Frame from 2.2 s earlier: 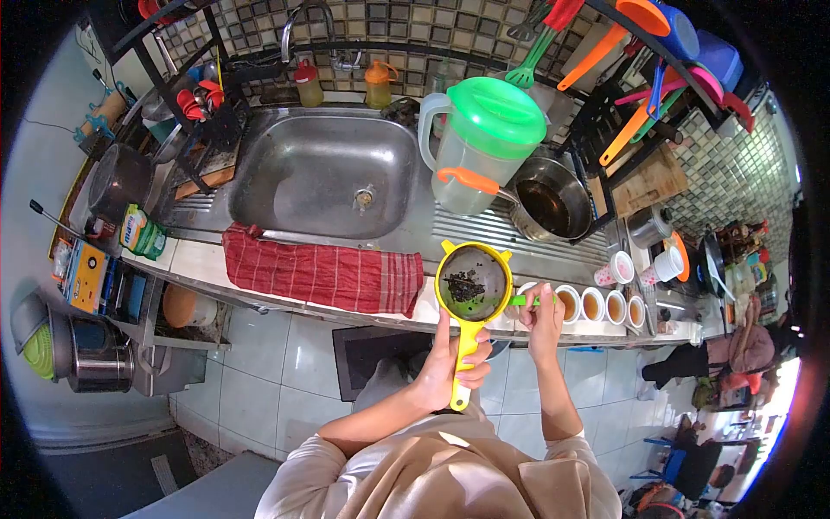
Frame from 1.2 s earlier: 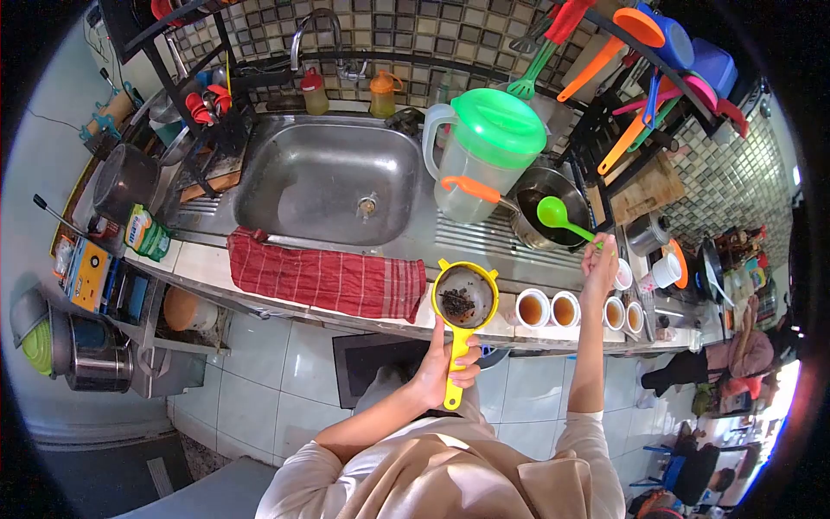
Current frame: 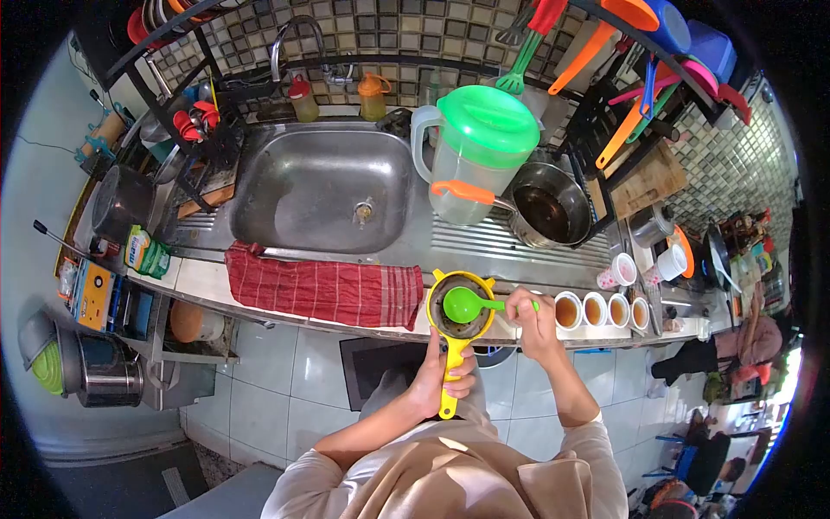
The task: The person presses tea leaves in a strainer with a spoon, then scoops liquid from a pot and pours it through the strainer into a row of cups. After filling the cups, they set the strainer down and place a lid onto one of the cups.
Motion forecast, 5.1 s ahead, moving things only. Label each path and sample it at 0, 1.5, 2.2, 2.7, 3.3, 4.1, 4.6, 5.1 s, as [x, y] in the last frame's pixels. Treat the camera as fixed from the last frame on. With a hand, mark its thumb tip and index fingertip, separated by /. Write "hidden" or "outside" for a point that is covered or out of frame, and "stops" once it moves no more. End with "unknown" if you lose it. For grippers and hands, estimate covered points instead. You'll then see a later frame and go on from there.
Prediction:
yellow tea strainer: [460, 313] [515, 259] [553, 203] [549, 211] [546, 212] [552, 198] [551, 193] [550, 200]
green plastic ladle: [481, 305] [579, 259] [612, 218] [592, 212] [570, 212] [583, 208] [579, 222] [584, 196]
left hand: [432, 327]/[463, 358] [502, 297]/[505, 306] [543, 212]/[532, 209] [545, 213]/[527, 215] [539, 210]/[524, 213] [532, 208]/[537, 200] [533, 206]/[530, 196] [536, 208]/[528, 204]
right hand: [517, 301]/[510, 317] [650, 300]/[632, 304] [641, 222]/[630, 230] [610, 207]/[601, 215] [581, 212]/[574, 214] [592, 214]/[587, 214] [593, 213]/[585, 218] [599, 200]/[592, 203]

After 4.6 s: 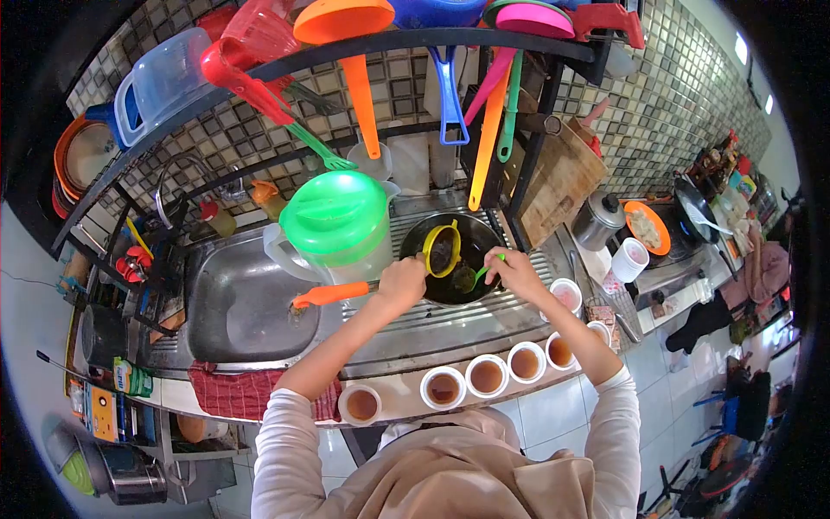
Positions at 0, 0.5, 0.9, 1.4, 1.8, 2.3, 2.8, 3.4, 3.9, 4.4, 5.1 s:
yellow tea strainer: [441, 252] [442, 260] [443, 264] [443, 270] [441, 268] [445, 269] [444, 267] [449, 257] [448, 251] [448, 257] [448, 269]
green plastic ladle: [477, 274] [463, 250] [456, 265] [458, 266] [452, 273] [458, 263] [456, 271] [466, 264] [471, 263] [461, 267] [462, 274]
left hand: [423, 274]/[417, 263] [426, 276]/[420, 272] [429, 280]/[420, 283] [430, 281]/[421, 285] [431, 279]/[420, 284] [432, 281]/[421, 286] [432, 281]/[423, 282] [429, 283]/[429, 279] [421, 278]/[426, 263] [432, 281]/[429, 271] [431, 280]/[427, 281]
right hand: [491, 259]/[487, 266] [481, 250]/[478, 253] [470, 283]/[468, 278] [468, 285]/[467, 280] [464, 284]/[463, 282] [469, 280]/[468, 277] [470, 285]/[468, 281] [478, 286]/[476, 283] [484, 287]/[483, 282] [483, 289]/[482, 285] [475, 281]/[475, 280]

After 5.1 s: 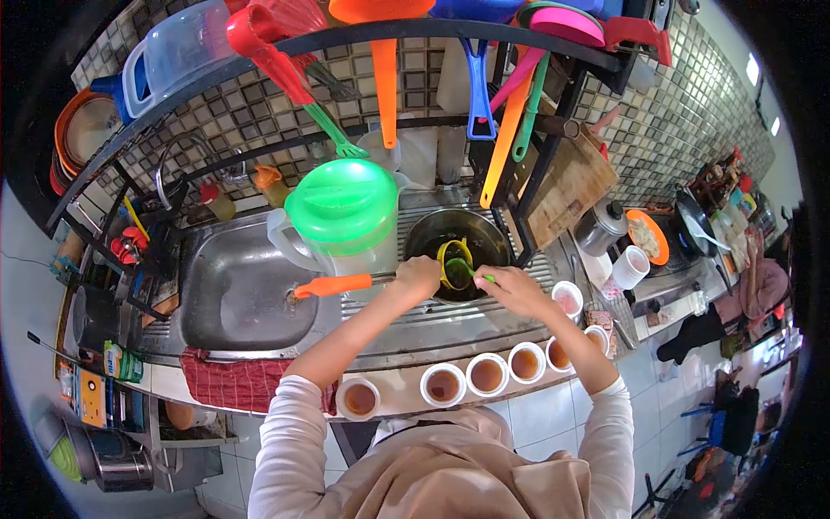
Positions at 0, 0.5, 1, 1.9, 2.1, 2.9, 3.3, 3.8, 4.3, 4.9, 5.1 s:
yellow tea strainer: [453, 265] [452, 264] [457, 247] [462, 235] [460, 231] [462, 228] [464, 225] [466, 243] stops
green plastic ladle: [468, 271] [469, 262] [478, 252] [485, 231] [476, 243] [477, 238] [483, 226] [477, 261] [484, 251] [485, 255] [494, 246]
left hand: [435, 276]/[430, 276] [437, 276]/[428, 276] [434, 272]/[433, 259] [431, 264]/[432, 248] [428, 262]/[429, 245] [431, 259]/[434, 242] [431, 257]/[435, 241] [430, 268]/[437, 253] stops
right hand: [482, 279]/[481, 278] [483, 261]/[482, 269] [494, 283]/[492, 278] [512, 280]/[508, 274] [513, 289]/[507, 283] [506, 293]/[503, 285] [513, 284]/[508, 278] [513, 271]/[507, 266] [515, 268]/[508, 275] [518, 266]/[515, 270] [526, 261]/[523, 265]

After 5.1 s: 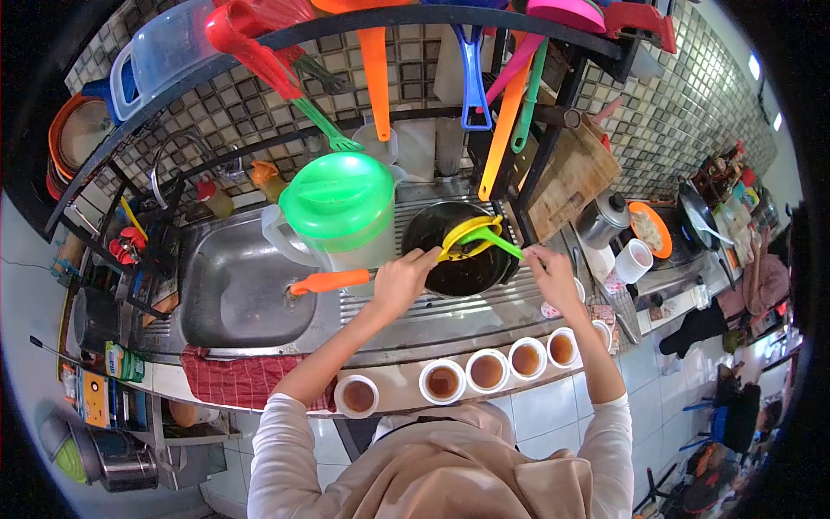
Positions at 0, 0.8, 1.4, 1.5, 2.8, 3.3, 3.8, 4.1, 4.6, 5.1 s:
green plastic ladle: [494, 240] [477, 240] [480, 240] [483, 236] [481, 257] [476, 254] [473, 260] [482, 244] [479, 255] [480, 240]
right hand: [527, 255]/[524, 259] [515, 257]/[515, 256] [519, 253]/[518, 258] [520, 250]/[519, 255] [493, 266]/[506, 272] [483, 261]/[499, 270] [488, 263]/[503, 272] [497, 252]/[509, 264] [508, 260]/[519, 265] [490, 257]/[503, 263]

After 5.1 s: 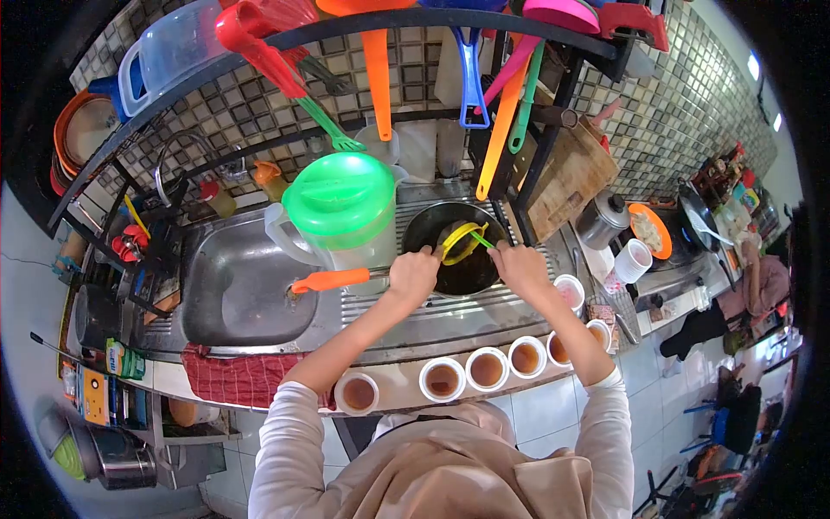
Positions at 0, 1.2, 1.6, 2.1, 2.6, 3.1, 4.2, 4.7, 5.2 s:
yellow tea strainer: [460, 243] [455, 265] stops
green plastic ladle: [480, 239] [475, 290] stops
white cup of tea: [357, 393] [357, 393] [362, 393] [396, 385] stops
left hand: [427, 267]/[437, 250] [373, 397]/[371, 338] [370, 416]/[371, 366] [401, 407]/[405, 356] [404, 408]/[408, 358] [441, 478]/[455, 409] [498, 414]/[507, 406] [593, 349]/[580, 325] [595, 343]/[576, 320]
right hand: [490, 257]/[503, 263] [616, 362]/[622, 349] [614, 374]/[617, 368] [607, 390]/[609, 386] [596, 367]/[599, 360] [449, 392]/[423, 365] [536, 360]/[531, 354] [582, 311]/[579, 297] [580, 309]/[576, 300]

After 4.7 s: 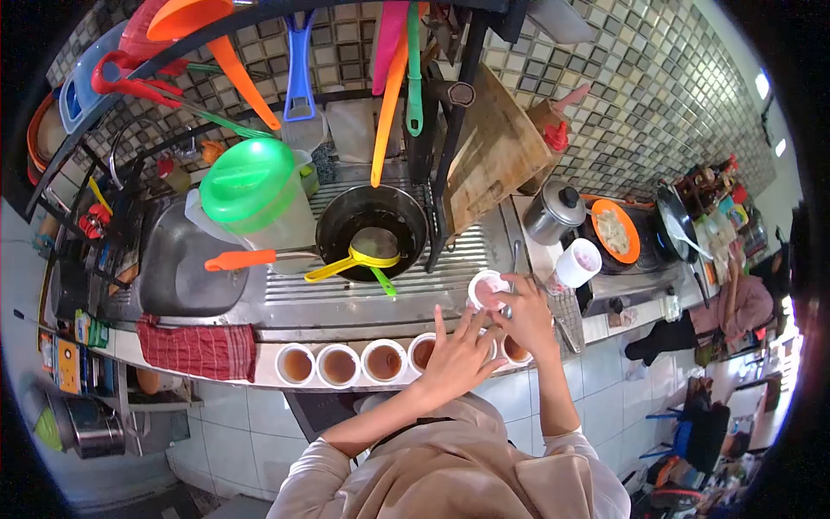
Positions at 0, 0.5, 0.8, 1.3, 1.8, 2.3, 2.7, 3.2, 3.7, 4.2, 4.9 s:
white plastic cup with pink print: [489, 291] [489, 287] [487, 286] [487, 285] [484, 285] [486, 286] [487, 288] [486, 288] [487, 289] [495, 285] [512, 283]
right hand: [499, 314]/[497, 298] [498, 311]/[496, 300] [497, 310]/[494, 300] [493, 308]/[491, 300] [491, 308]/[488, 296] [493, 308]/[491, 296] [493, 311]/[491, 300] [493, 314]/[492, 302] [494, 315]/[494, 305] [500, 307]/[499, 296] [518, 312]/[516, 301]

